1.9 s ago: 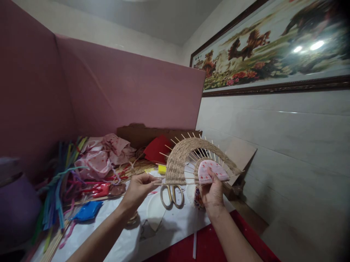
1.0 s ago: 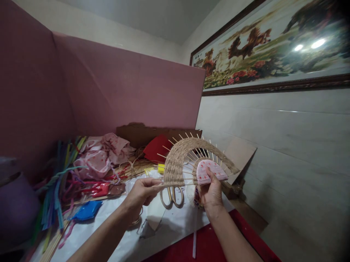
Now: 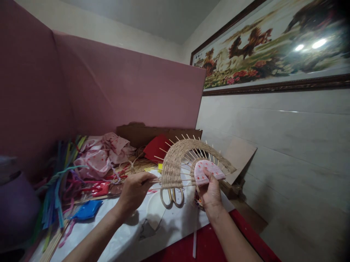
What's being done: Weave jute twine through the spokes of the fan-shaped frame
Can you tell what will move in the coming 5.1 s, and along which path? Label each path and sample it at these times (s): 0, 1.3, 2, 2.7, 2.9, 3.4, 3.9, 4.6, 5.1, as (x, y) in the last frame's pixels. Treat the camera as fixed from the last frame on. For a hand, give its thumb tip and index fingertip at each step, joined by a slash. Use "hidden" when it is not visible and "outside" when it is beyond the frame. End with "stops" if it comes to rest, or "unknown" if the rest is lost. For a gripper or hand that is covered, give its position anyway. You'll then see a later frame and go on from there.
fan-shaped woven frame with pink dotted center: (195, 163) (187, 169) (182, 173) (179, 177) (179, 177) (177, 180) (176, 182) (174, 183) (172, 185)
small bundle of jute twine: (132, 217) (128, 219) (122, 217) (118, 219) (120, 218) (117, 214) (116, 206) hidden hidden
left hand: (157, 180)/(158, 180) (157, 181)/(157, 183) (149, 175)/(143, 177) (146, 173)/(143, 175) (148, 175)/(145, 178) (144, 173)/(145, 174) (142, 172)/(139, 174) stops
right hand: (203, 170)/(206, 165) (199, 171)/(198, 167) (195, 173)/(195, 168) (193, 175)/(191, 171) (193, 175)/(191, 170) (192, 176)/(189, 171) (190, 178)/(187, 173) (190, 180)/(187, 174) (190, 183)/(185, 175)

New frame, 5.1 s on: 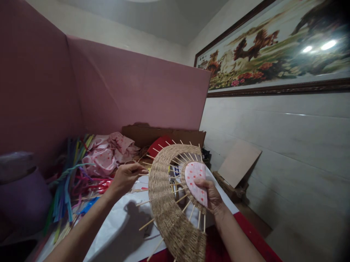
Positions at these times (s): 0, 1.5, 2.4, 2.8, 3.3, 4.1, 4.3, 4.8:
fan-shaped woven frame with pink dotted center: (177, 185) (174, 188) (174, 188) (174, 188) (171, 191) (169, 194) stops
small bundle of jute twine: hidden hidden (127, 205) (126, 205) (122, 199) (116, 202) (116, 207) (114, 205)
left hand: (146, 172)/(146, 173) (143, 170)/(138, 172) (143, 169)/(140, 171) (147, 172)/(147, 176) (141, 170)/(139, 172) (142, 171)/(138, 171) (142, 172)/(136, 174) (139, 170)/(136, 172)
right hand: (195, 183)/(190, 175) (193, 187)/(187, 178) (195, 187)/(186, 179) (195, 188)/(186, 180) (192, 190)/(183, 182) (191, 194)/(182, 186) (191, 195)/(181, 187) (192, 196)/(180, 189)

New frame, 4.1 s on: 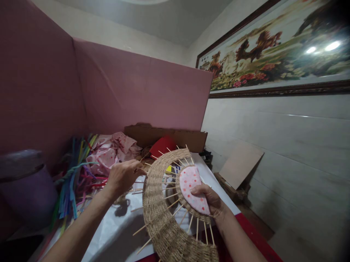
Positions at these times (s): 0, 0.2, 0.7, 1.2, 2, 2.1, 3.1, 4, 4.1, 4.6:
fan-shaped woven frame with pink dotted center: (171, 194) (171, 194) (170, 196) (172, 196) (169, 201) (169, 201) (166, 207) stops
left hand: (145, 170)/(141, 170) (145, 171)/(139, 173) (142, 169)/(139, 171) (143, 172)/(141, 173) (143, 170)/(143, 172) (143, 169)/(142, 172) (140, 168)/(137, 169) (141, 172)/(143, 171) (138, 173)/(141, 171) (144, 171)/(142, 174)
right hand: (193, 194)/(184, 186) (193, 195)/(183, 187) (194, 196)/(182, 188) (197, 194)/(183, 186) (197, 201)/(181, 186) (197, 201)/(180, 187) (197, 210)/(179, 195) stops

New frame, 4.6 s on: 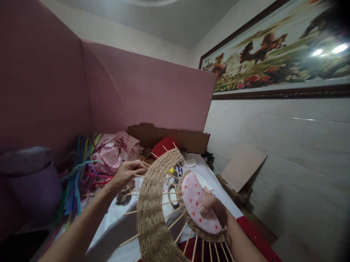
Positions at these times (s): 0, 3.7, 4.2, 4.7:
fan-shaped woven frame with pink dotted center: (171, 206) (204, 157) (172, 157) (146, 173)
small bundle of jute twine: (124, 196) (167, 188) hidden hidden
left hand: (148, 170)/(146, 173) (191, 201)/(191, 184) (158, 167)/(163, 161) (123, 171)/(132, 166)
right hand: (202, 211)/(184, 194) (206, 173)/(205, 169) unknown

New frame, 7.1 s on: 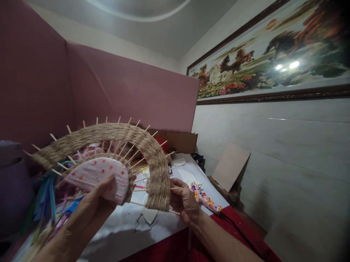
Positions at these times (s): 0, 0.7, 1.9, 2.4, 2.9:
fan-shaped woven frame with pink dotted center: hidden (115, 152) (131, 133) (132, 137) (134, 140)
right hand: (169, 188)/(171, 186) (170, 182)/(170, 190) (173, 182)/(170, 177) (173, 180)/(170, 181) (178, 177)/(176, 176)

